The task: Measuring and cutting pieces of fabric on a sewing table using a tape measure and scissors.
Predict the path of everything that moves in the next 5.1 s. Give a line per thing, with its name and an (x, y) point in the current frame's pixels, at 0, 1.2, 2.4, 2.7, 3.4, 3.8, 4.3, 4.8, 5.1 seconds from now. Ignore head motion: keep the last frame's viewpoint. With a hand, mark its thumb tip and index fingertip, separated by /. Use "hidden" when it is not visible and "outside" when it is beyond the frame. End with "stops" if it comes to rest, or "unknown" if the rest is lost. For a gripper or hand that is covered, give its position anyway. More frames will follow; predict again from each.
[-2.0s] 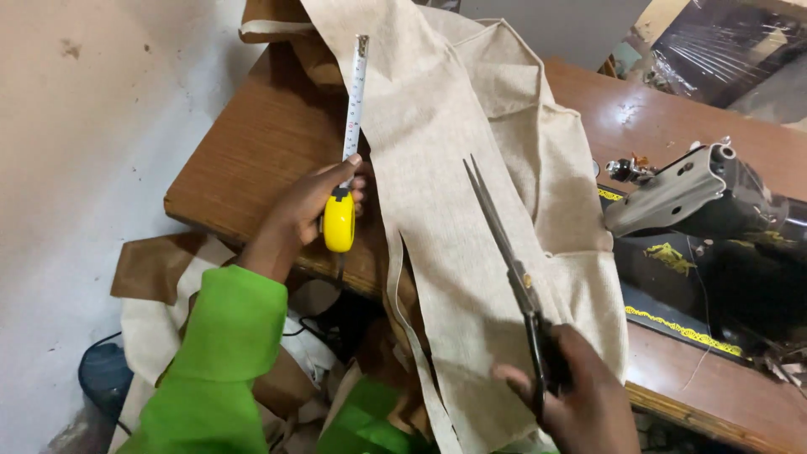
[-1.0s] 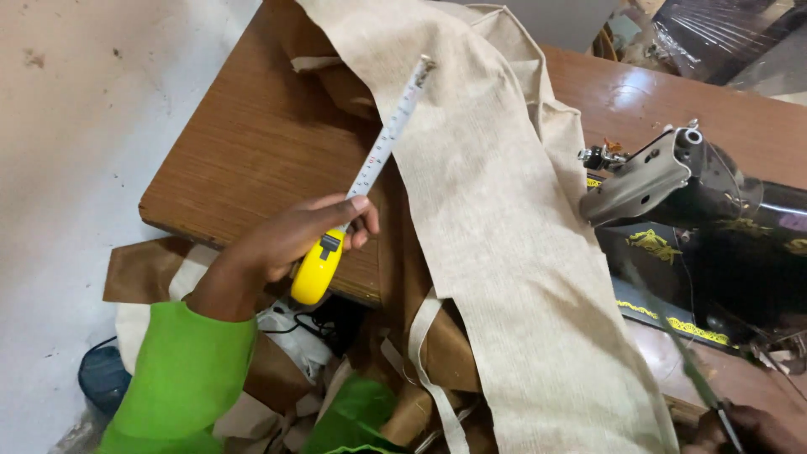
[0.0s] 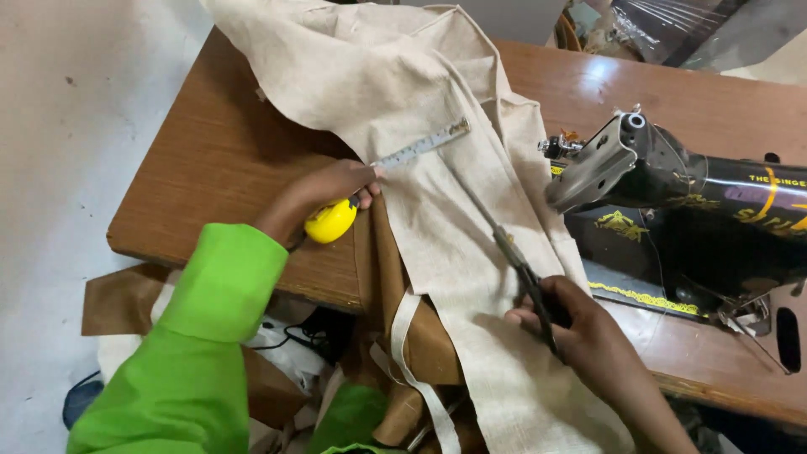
yellow tape measure: (332, 221) (324, 198) (325, 197) (323, 195) (325, 191) (326, 191) (328, 190) (329, 196) (334, 203)
black-handled tailor scissors: (511, 250) (518, 253) (485, 303) (486, 301) (471, 306) (474, 312) (504, 268) (394, 117) (398, 123)
large beige sewn fabric: (460, 208) (453, 205) (466, 214) (465, 215) (468, 216) (471, 217) (469, 219) (465, 223) (467, 225)
left hand: (381, 172)/(375, 193) (363, 139)/(348, 152) (387, 168)/(360, 172) (386, 168)/(357, 168) (387, 166)/(363, 179) (386, 163)/(350, 163) (387, 163)/(352, 162) (381, 172)/(361, 168) (375, 175)/(361, 176)
right hand: (509, 318)/(520, 305) (519, 315)/(539, 319) (501, 385)/(513, 353) (501, 384)/(514, 355) (488, 392)/(500, 364) (493, 390)/(499, 382) (504, 359)/(510, 362) (429, 181)/(429, 147) (429, 185)/(427, 153)

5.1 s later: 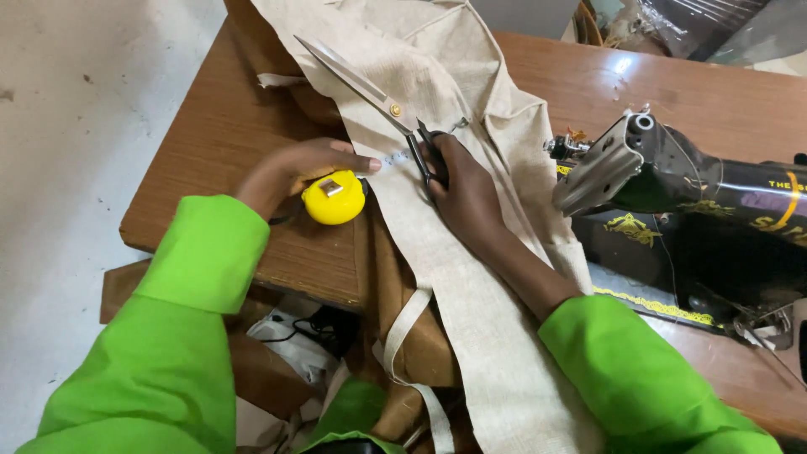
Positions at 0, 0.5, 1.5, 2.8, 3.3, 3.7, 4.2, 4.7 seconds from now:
black-handled tailor scissors: (397, 116) (398, 114) (506, 344) (470, 356) (458, 352) (461, 361) (458, 345) (451, 325)
left hand: (375, 168)/(362, 169) (361, 170)/(357, 173) stops
right hand: (428, 179)/(427, 146) (426, 175)/(430, 148) (584, 419)/(527, 414) (516, 425)/(480, 416) (494, 422)/(472, 436) (490, 421)/outside (499, 414)/(473, 423) (498, 374)/(468, 405)

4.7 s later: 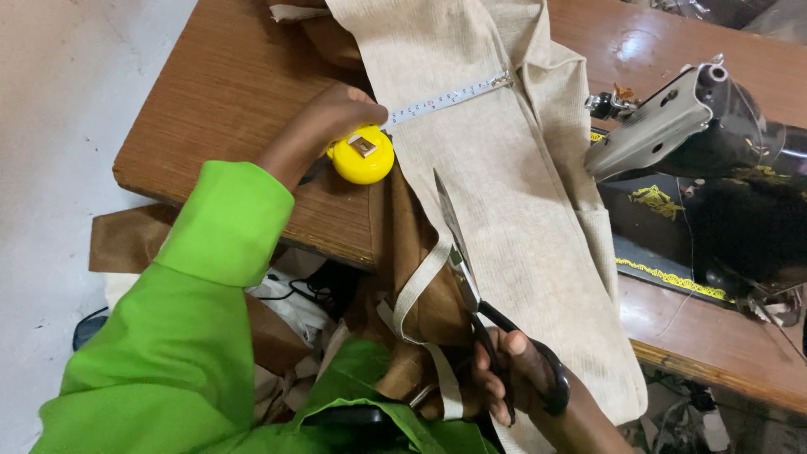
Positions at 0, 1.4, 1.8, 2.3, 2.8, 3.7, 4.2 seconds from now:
black-handled tailor scissors: (468, 288) (463, 255) (464, 257) (449, 217) (447, 221) (496, 246) (514, 202)
right hand: (515, 337)/(480, 366) (500, 290)/(481, 326) (493, 304)/(486, 336) (475, 233)/(455, 278) (460, 249)/(460, 279) (498, 320)/(510, 319) (536, 278)/(551, 239)

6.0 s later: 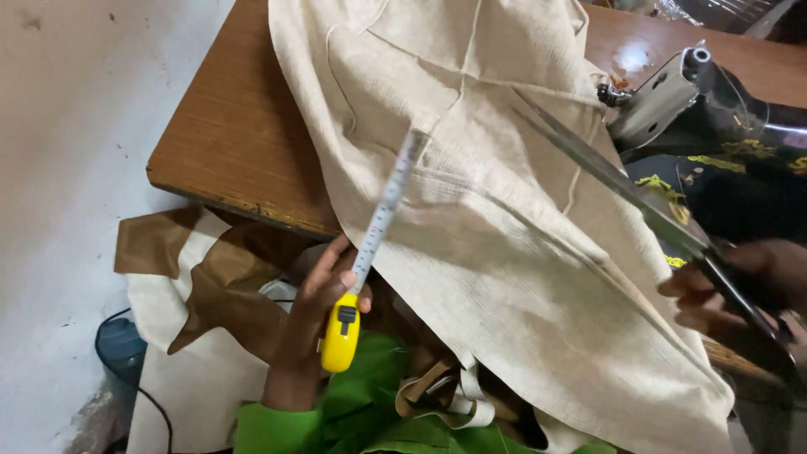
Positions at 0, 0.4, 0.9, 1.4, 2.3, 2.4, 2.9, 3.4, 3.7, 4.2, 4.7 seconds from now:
yellow tape measure: (340, 333) (330, 262) (325, 244) (283, 220) (284, 203) (277, 211) (282, 225) (303, 183) (294, 171) (285, 184) (307, 188)
black-handled tailor scissors: (681, 233) (392, 57) (381, 100) (357, 32) (336, 60) (335, 66) (341, 85) (397, 67) (360, 15) outside (376, 68)
large beige sewn fabric: (485, 195) (468, 200) (467, 171) (473, 184) (462, 140) (462, 142) (469, 146) (479, 140) (479, 132) (471, 114) (478, 129)
left hand: (350, 277)/(357, 238) (328, 209)/(331, 214) (307, 185)/(334, 177) (273, 157)/(286, 171) (265, 128)/(281, 138) (241, 134)/(269, 139) (269, 173)/(259, 172) (290, 115)/(296, 119) (289, 81)/(293, 94) (323, 76)/(329, 101) (303, 88)/(313, 103)
right hand: (697, 310)/(679, 272) (403, 143)/(410, 125) (384, 163)/(397, 150) (355, 107)/(371, 105) (328, 116)/(345, 119) (331, 122)/(349, 120) (347, 148)/(360, 126) (379, 123)/(392, 117) (347, 77)/(354, 67) (318, 68)/(323, 46) (371, 126)/(385, 114)

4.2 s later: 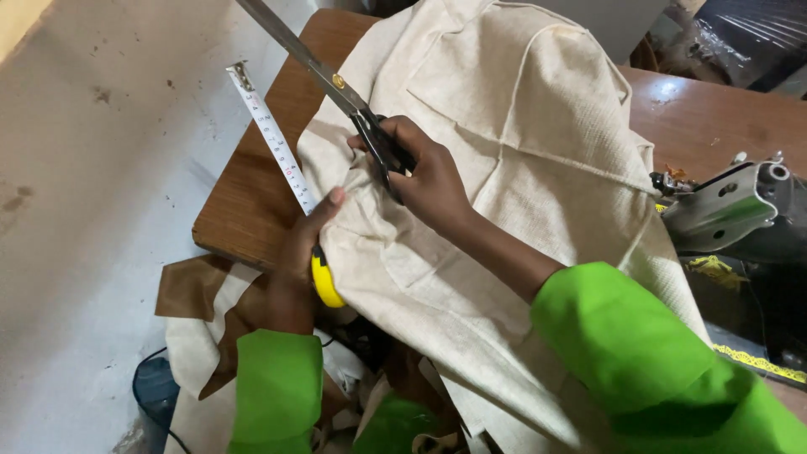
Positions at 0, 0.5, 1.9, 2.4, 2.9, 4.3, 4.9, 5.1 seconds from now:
yellow tape measure: (325, 277) (345, 273) (310, 364) (322, 363) (328, 394) (333, 313) (336, 360) (368, 399)
black-handled tailor scissors: (345, 96) (416, 150) hidden hidden hidden hidden hidden hidden
large beige sewn fabric: (517, 208) (519, 222) (517, 242) (522, 238) (533, 273) (501, 264) (478, 299) (475, 314)
left hand: (368, 179)/(370, 187) (346, 182)/(353, 184) (305, 294)/(305, 284) (318, 289)/(318, 299) (337, 316)/(336, 315) (327, 237)/(326, 247) (374, 294)/(370, 302) (403, 337)/(371, 318)
right hand: (361, 161)/(367, 140) (410, 207)/(424, 193) (735, 279)/(719, 261) unknown

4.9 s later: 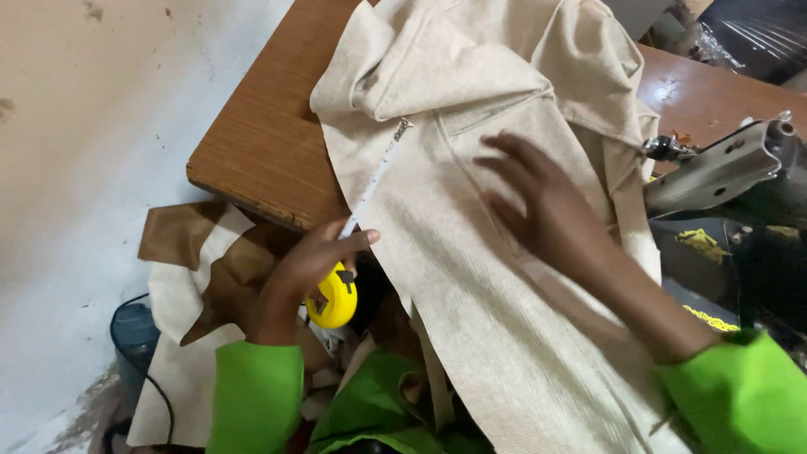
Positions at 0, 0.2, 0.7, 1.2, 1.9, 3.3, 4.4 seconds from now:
yellow tape measure: (332, 295) (360, 337) (350, 388) (346, 401) (311, 389) (304, 270) (306, 243)
large beige sewn fabric: (492, 214) (488, 226) (488, 226) (479, 267) (489, 256) (490, 203) (490, 203)
left hand: (375, 232)/(368, 245) (400, 276)/(365, 265) (397, 333)/(366, 356) (376, 332)/(388, 350) (354, 322)/(365, 340) (342, 232)/(346, 259) (346, 206)/(345, 234)
right hand: (484, 198)/(472, 161) (454, 279)/(450, 213) (451, 334)/(424, 282) (425, 352)/(404, 303) (439, 377)/(409, 311) (469, 146)/(467, 145) (437, 166)/(438, 161)

